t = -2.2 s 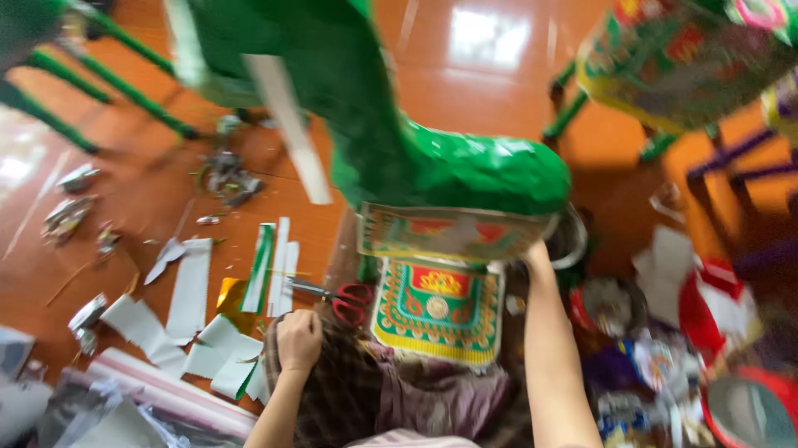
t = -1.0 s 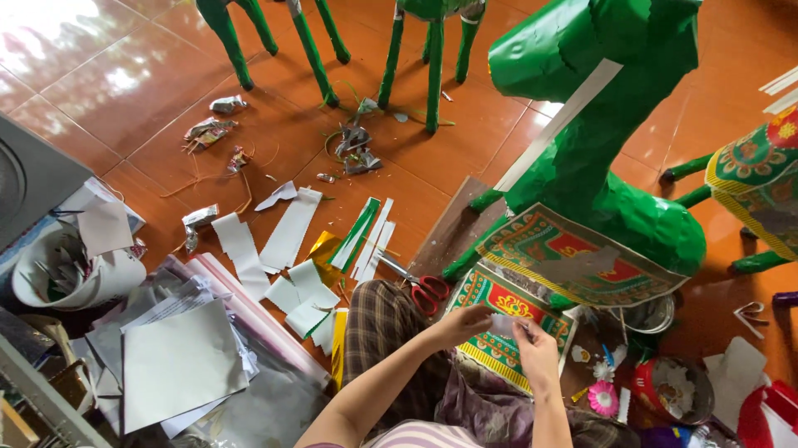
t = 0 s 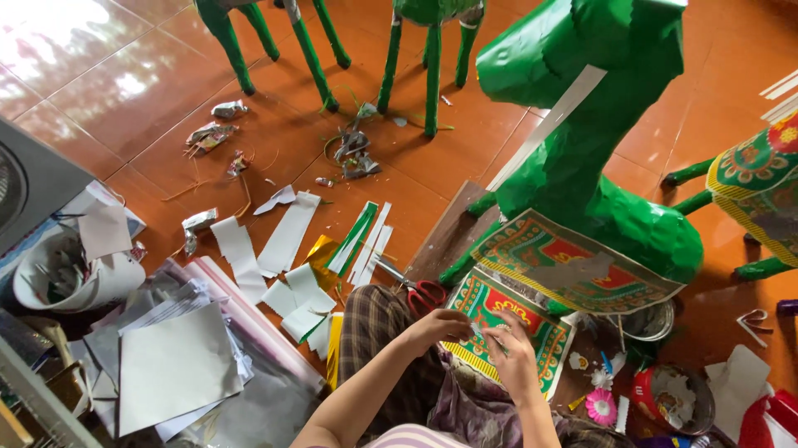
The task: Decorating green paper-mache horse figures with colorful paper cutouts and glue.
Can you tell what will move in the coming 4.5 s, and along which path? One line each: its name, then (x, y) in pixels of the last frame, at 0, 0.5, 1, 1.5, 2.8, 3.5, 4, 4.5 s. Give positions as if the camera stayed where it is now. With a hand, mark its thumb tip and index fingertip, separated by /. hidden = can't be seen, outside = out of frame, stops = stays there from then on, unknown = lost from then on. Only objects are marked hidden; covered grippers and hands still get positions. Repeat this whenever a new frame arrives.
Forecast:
colorful paper eye cutout: (484, 330) (490, 331) (480, 322) (542, 293) (611, 80) hidden hidden hidden
yellow fringed paper strip: (334, 348) (334, 348) (334, 348) (334, 348) (334, 348) (334, 348) (334, 348) (312, 340)
left hand: (465, 326)/(473, 323) (479, 336)/(476, 329) (476, 326)/(472, 319) (458, 287)/(461, 280) (574, 78)/outside (308, 263)/(304, 257) (306, 329)/(303, 326) (345, 352)/(335, 351)
right hand: (483, 338)/(482, 332) (480, 340)/(488, 327) (493, 331)/(490, 321) (529, 292)/(535, 290) (622, 86)/(680, 44) (491, 354)/(487, 344) (379, 437)/(368, 437) (380, 424)/(370, 424)

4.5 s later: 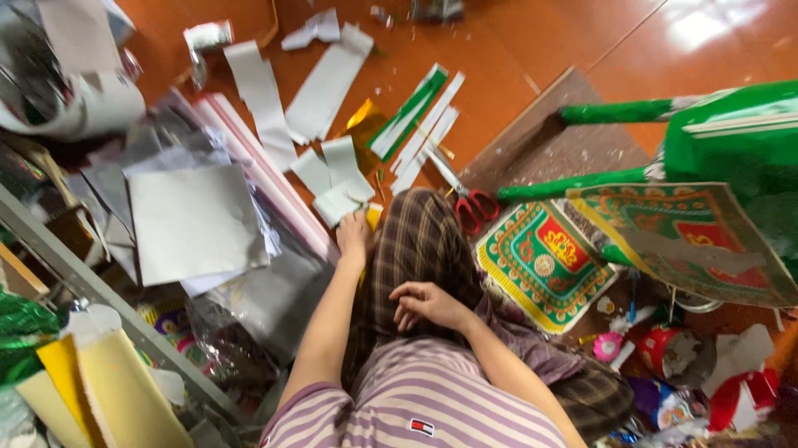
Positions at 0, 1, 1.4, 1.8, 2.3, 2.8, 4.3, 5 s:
yellow fringed paper strip: (373, 219) (665, 319) (635, 284) (609, 276) (614, 266) (657, 260) (652, 291) (575, 268)
yellow fringed paper strip: hidden (531, 237) (524, 234) (509, 238) (375, 175) (321, 250) stops
wooden glue applicator stick: (712, 301) (712, 301) (712, 301) (712, 301) (712, 301) (712, 301) (689, 326) (572, 268)
left hand: (372, 221)/(362, 218) (537, 258)/(546, 229) (528, 252)/(536, 222) (515, 243)/(526, 233) (348, 151)/(359, 141) (471, 253)/(487, 210) (487, 265)/(482, 272) (485, 277)/(482, 271)
right hand: (402, 301)/(392, 298) (515, 256)/(532, 238) (528, 244)/(527, 244) (514, 252)/(517, 255) (584, 263)/(589, 254) (537, 246)/(548, 247) (648, 338)/(641, 328) (543, 299)/(541, 282)

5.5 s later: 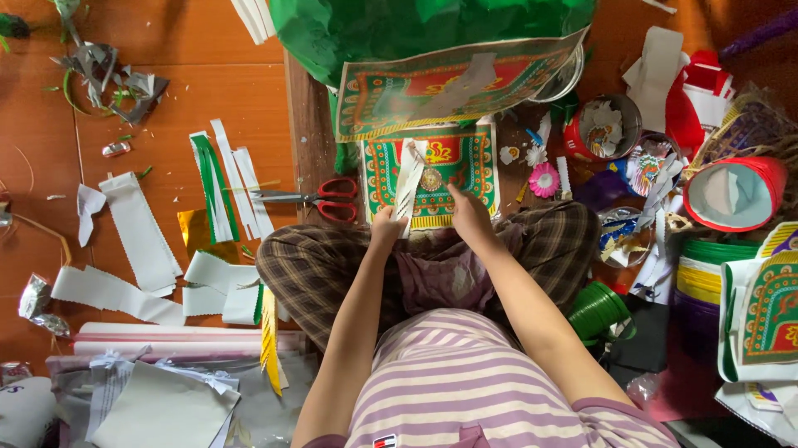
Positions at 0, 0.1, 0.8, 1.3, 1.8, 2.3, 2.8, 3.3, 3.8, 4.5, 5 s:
yellow fringed paper strip: (408, 183) (415, 181) (410, 180) (414, 182) (414, 178) (412, 177) (406, 166) (407, 174) (409, 170) (412, 177) (408, 176)
wooden glue applicator stick: (431, 171) (443, 161) (443, 173) (462, 173) (444, 206) (457, 172) (439, 215) (431, 235) (433, 228) (436, 219) (429, 205)
left hand: (410, 219)/(403, 211) (404, 223)/(403, 213) (404, 218)/(397, 211) (403, 224)/(402, 222) (406, 219)/(400, 216) (405, 216)/(400, 218) (393, 205)/(398, 208) (388, 196)/(402, 202) (384, 203)/(399, 212) (390, 220)/(388, 213) (388, 215)/(387, 213)
right hand: (458, 202)/(447, 183) (464, 197)/(455, 177) (467, 204)/(455, 185) (479, 205)/(470, 184) (474, 234)/(458, 219) (480, 211)/(468, 190) (473, 248)/(459, 232) (466, 268)/(448, 253) (464, 260)/(449, 249) (464, 245)/(452, 230) (456, 235)/(442, 217)

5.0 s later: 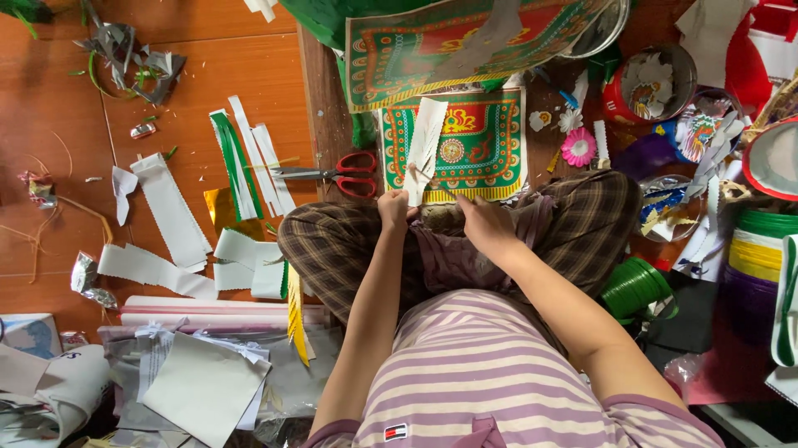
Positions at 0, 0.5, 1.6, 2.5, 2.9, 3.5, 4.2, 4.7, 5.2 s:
yellow fringed paper strip: (424, 149) (422, 149) (439, 176) (450, 153) (418, 147) hidden hidden hidden hidden
wooden glue applicator stick: (438, 184) (445, 131) (589, 107) stops
left hand: (403, 191)/(403, 188) (405, 191)/(404, 190) (433, 185)/(433, 181) (366, 180)/(351, 148) (315, 186)/(282, 145) unknown
right hand: (472, 213)/(457, 193) (476, 164)/(464, 144) (449, 197)/(427, 192) (526, 124)/(530, 130) (553, 88)/(587, 28) unknown

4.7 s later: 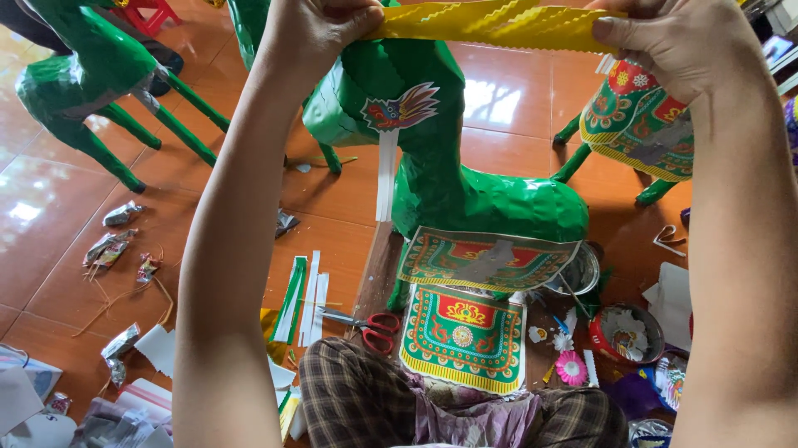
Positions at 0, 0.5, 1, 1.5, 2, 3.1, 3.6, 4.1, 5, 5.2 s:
green paper-mache horse: (455, 199) (455, 199) (455, 199) (455, 199) (455, 199) (455, 199) (455, 199) (455, 199) (531, 210) (549, 213)
yellow fringed paper strip: (489, 25) (468, 45) (443, 52) (449, 58) (436, 55) (430, 61) (432, 44) (530, 157) stops
left hand: (378, 16)/outside (375, 18)/(370, 7) (366, 19)/(352, 8) (367, 21)/(367, 9) (367, 20)/(365, 6) (367, 24)/(368, 17) (356, 24)/(366, 10) (316, 59)/(300, 22) (442, 332)/(439, 323) (453, 336)/(447, 317)
right hand: (601, 25)/(605, 1) (562, 88)/(561, 69) (514, 127)/(516, 116) (520, 134)/(525, 120) (477, 147)/(477, 137) (456, 152)/(457, 146) (457, 124)/(477, 98) (486, 218)/(497, 199) (414, 313)/(429, 272) (437, 227)/(468, 211)

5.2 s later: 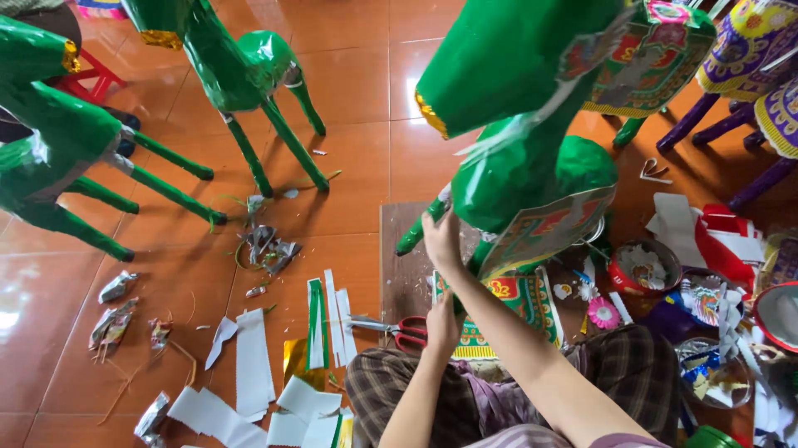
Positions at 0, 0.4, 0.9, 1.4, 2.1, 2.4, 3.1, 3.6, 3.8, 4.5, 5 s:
green paper-mache horse: (524, 174) (484, 168) (461, 207) (482, 202) (466, 213) (466, 213) (466, 200) (478, 194) (479, 191) (528, 169) (535, 165)
wooden glue applicator stick: (609, 232) (609, 232) (609, 232) (609, 232) (602, 221) (633, 224) (777, 201) (752, 151) (756, 157) (391, 281) (336, 308)
red-handled scissors: (397, 330) (397, 330) (397, 330) (397, 330) (408, 325) (372, 335) (344, 350) stops
left hand: (468, 314)/(457, 298) (409, 310)/(409, 305) (408, 319)/(377, 305) (414, 307)/(400, 298) (418, 344)/(422, 333) (395, 340)/(393, 343) (417, 306)/(395, 291) (416, 308)/(402, 291) (416, 306)/(401, 289) (427, 306)/(403, 285) (426, 304)/(408, 290)
right hand: (425, 215)/(450, 193) (403, 217)/(413, 222) (509, 258)/(502, 230) (515, 250)/(529, 235) (579, 264)/(582, 256) (602, 258)/(604, 263) (653, 275)/(646, 266) (623, 248)/(627, 245) (628, 248)/(635, 243) (473, 308)/(469, 300) (461, 315)/(450, 316)

